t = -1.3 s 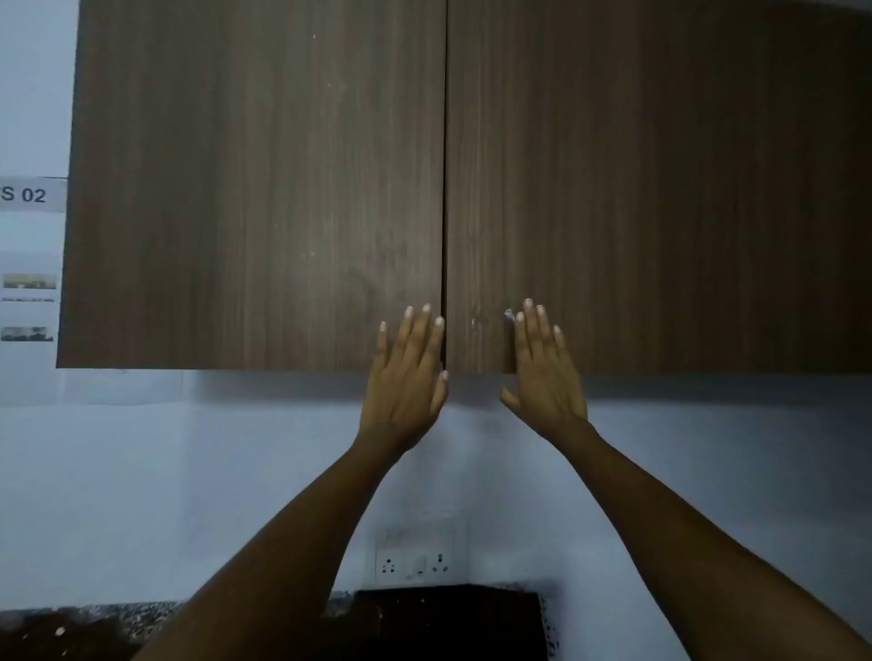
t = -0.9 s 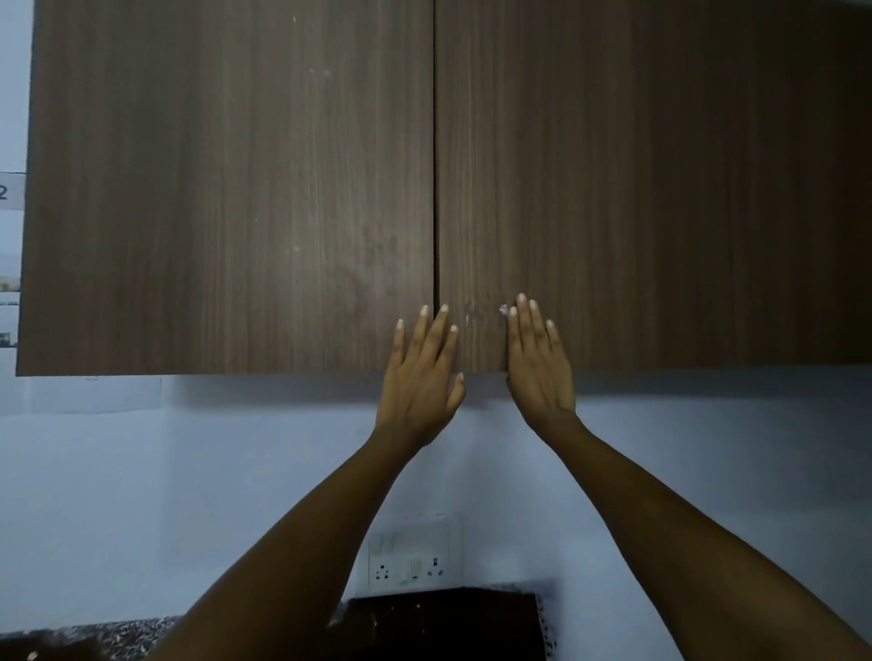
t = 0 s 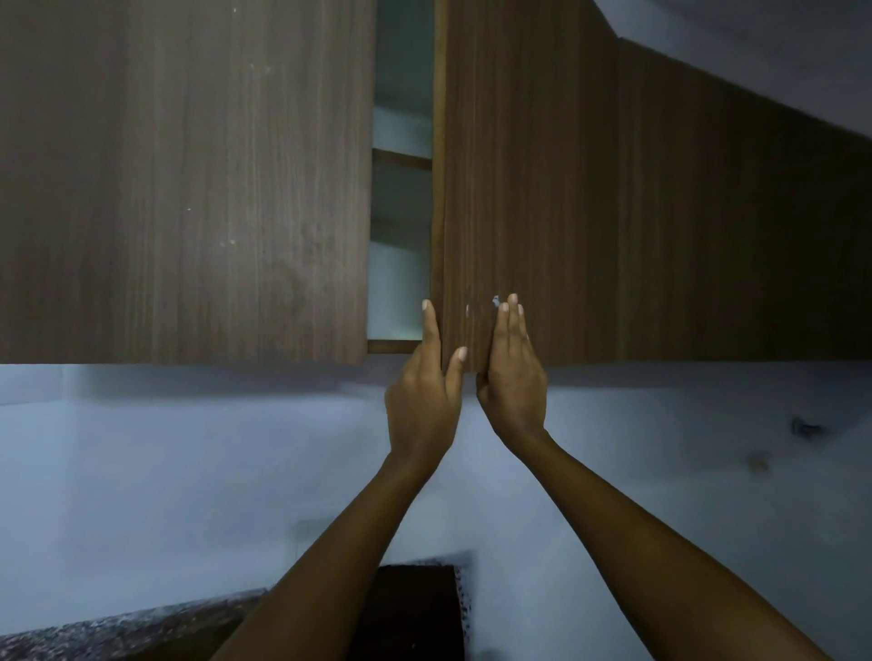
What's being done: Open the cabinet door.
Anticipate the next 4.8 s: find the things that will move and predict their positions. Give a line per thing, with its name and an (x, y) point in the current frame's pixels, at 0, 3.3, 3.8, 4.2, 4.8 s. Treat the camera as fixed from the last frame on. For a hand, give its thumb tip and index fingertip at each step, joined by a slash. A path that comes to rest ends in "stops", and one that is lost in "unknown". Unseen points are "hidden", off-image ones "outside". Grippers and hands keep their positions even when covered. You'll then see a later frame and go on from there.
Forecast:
wooden cabinet door with a small sticker mark: (529, 184) (646, 208) stops
plain wooden cabinet door: (177, 181) (177, 181) (177, 181) (168, 165) (171, 156)
left hand: (462, 347)/(422, 301) (507, 376)/(490, 378) (366, 380)/(355, 326) (371, 383)/(349, 325) (363, 405)/(345, 333)
right hand: (476, 368)/(504, 309) (534, 369)/(516, 365) (374, 321)/(372, 313) (351, 301)/(360, 296) (363, 304)/(352, 306)

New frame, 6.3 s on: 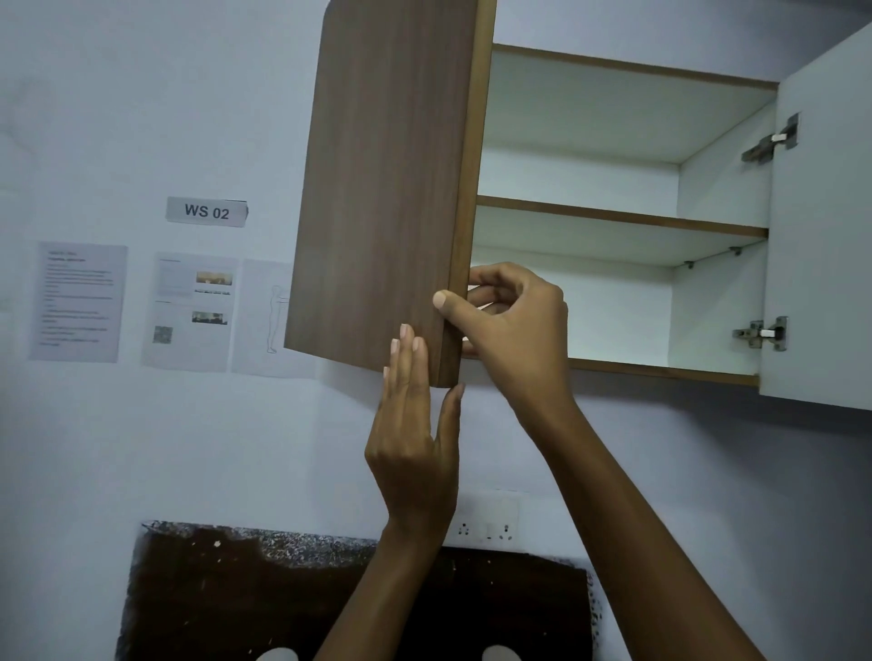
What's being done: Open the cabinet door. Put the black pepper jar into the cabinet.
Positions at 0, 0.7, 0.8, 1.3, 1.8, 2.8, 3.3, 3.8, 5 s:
plain wooden cabinet door: (388, 184) (206, 135) (177, 132) (76, 111) (92, 146) hidden hidden hidden hidden
left hand: (456, 378)/(418, 345) (127, 347)/(133, 321) (69, 340)/(89, 318) outside outside outside outside outside outside
right hand: (438, 285)/(458, 271) (103, 268)/(150, 210) (50, 262)/(99, 206) outside outside outside outside outside outside

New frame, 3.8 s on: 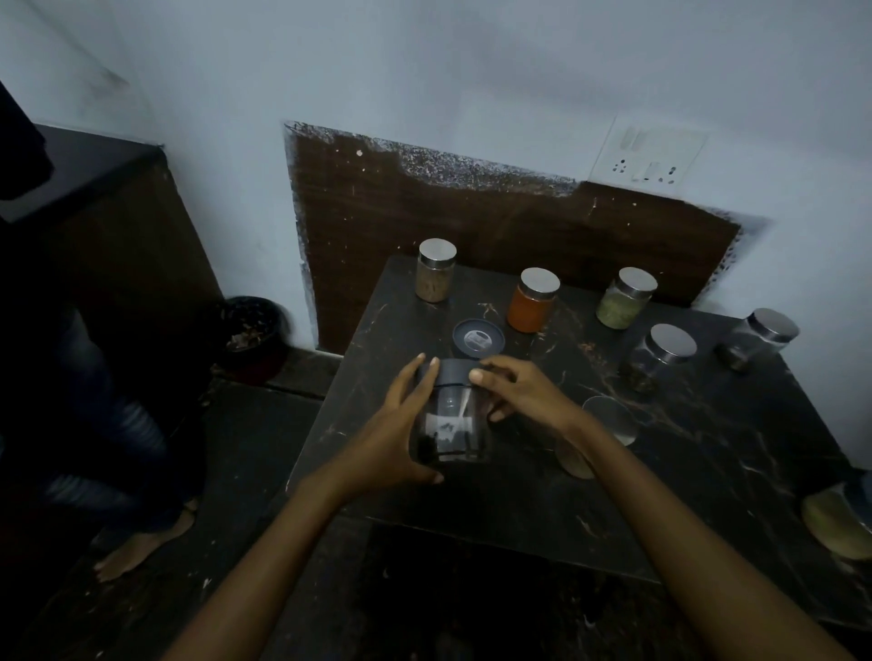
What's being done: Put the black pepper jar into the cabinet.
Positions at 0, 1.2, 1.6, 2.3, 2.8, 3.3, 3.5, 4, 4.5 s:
black pepper jar with grey lid: (455, 413) (482, 424) (486, 411) (495, 405) (505, 382) (564, 245) (618, 101) outside outside
left hand: (444, 478)/(434, 355) (485, 494)/(465, 354) (482, 471)/(455, 344) (495, 473)/(465, 334) (496, 449)/(470, 314) (541, 324)/(527, 174) (575, 215)/(573, 33) outside outside
right hand: (468, 372)/(463, 367) (490, 484)/(496, 348) (504, 480)/(510, 343) (504, 471)/(510, 337) (518, 451)/(529, 317) (558, 335)/(594, 188) (589, 225)/(645, 49) outside outside

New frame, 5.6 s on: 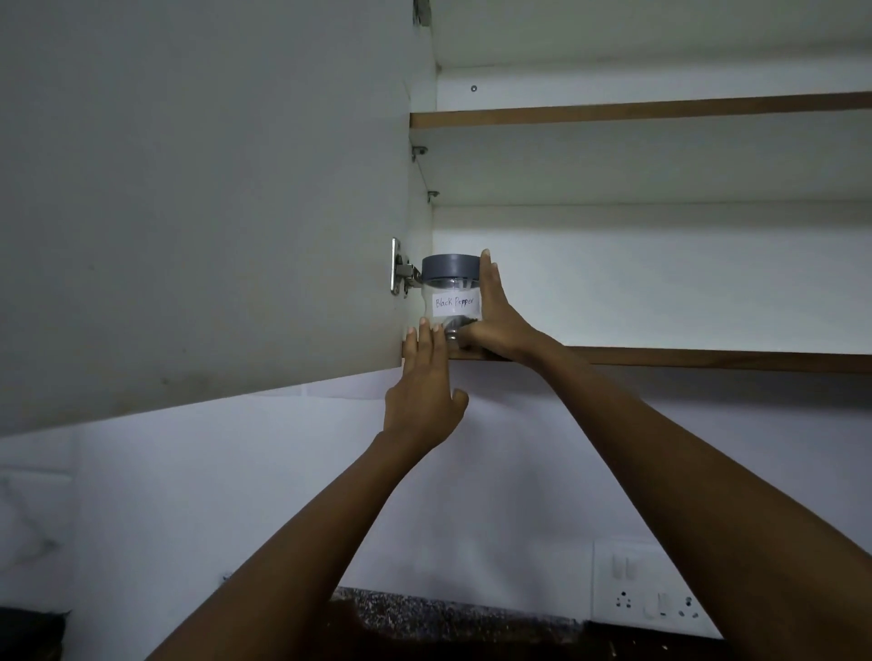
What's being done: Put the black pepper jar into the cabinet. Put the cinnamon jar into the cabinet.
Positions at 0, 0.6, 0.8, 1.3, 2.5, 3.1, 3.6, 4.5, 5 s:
left hand: (457, 382)/(433, 318) (573, 615)/(572, 534) outside outside unknown
right hand: (455, 333)/(486, 253) (577, 600)/(562, 516) outside outside outside outside outside unknown

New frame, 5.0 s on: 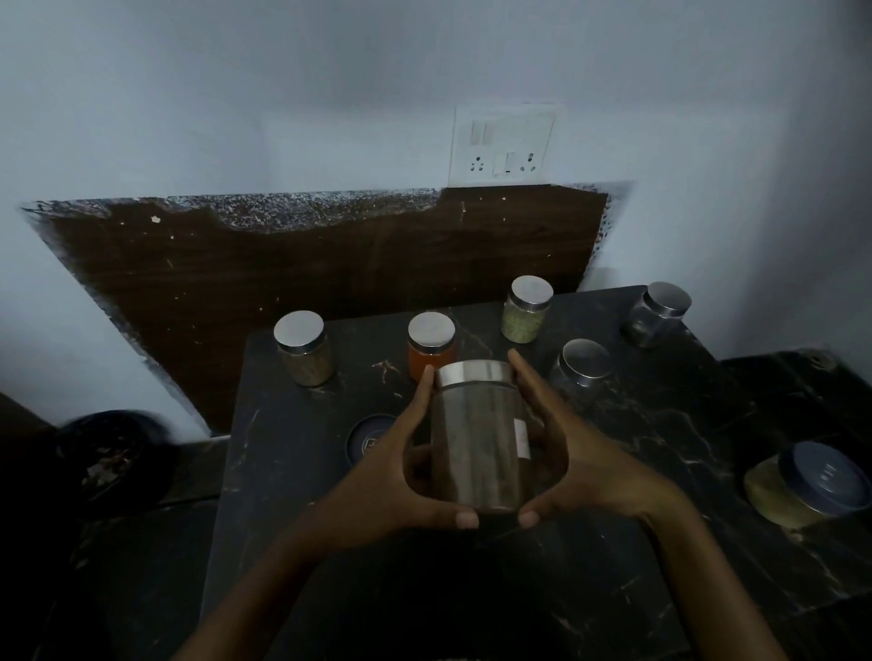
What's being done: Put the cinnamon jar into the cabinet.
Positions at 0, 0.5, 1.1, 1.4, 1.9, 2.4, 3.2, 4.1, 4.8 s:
cinnamon jar with silver lid: (481, 438) (476, 424) (463, 400) (458, 263) hidden hidden outside outside hidden
left hand: (466, 524)/(437, 369) (460, 506)/(431, 366) (447, 481)/(417, 331) (438, 374)/(407, 216) outside outside outside outside (397, 400)/(387, 349)
right hand: (519, 523)/(513, 355) (510, 514)/(512, 345) (498, 489)/(498, 313) (493, 376)/(514, 168) unknown

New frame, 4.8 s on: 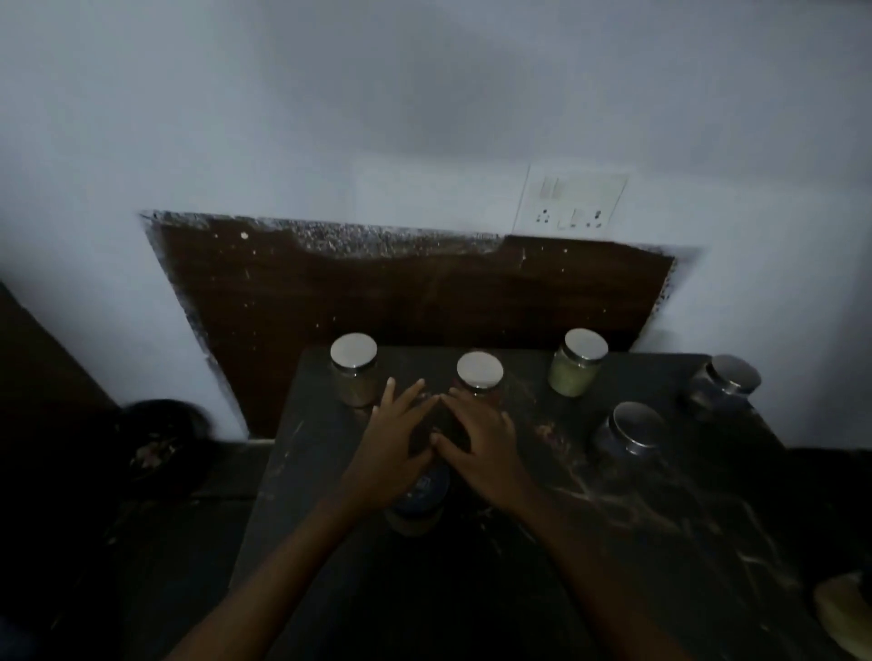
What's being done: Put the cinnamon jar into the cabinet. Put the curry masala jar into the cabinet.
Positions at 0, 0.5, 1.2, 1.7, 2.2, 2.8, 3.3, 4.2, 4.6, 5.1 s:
garam masala jar with grey lid: (417, 499) (414, 494) (452, 455) (478, 414) (474, 391) (459, 406) (477, 414) (493, 386) (529, 194) hidden
left hand: (441, 439)/(437, 386) (410, 554)/(399, 466) (443, 504)/(421, 396) (470, 474)/(451, 350) (460, 480)/(424, 352) (466, 446)/(442, 372) (473, 450)/(457, 390) (486, 450)/(459, 383) (517, 298)/(470, 237) outside
right hand: (428, 430)/(437, 389) (425, 526)/(414, 472) (479, 448)/(478, 421) (525, 359)/(513, 345) (512, 449)/(514, 331) (484, 486)/(506, 334) (482, 496)/(512, 332) (490, 477)/(521, 306) (514, 333)/(573, 131) outside

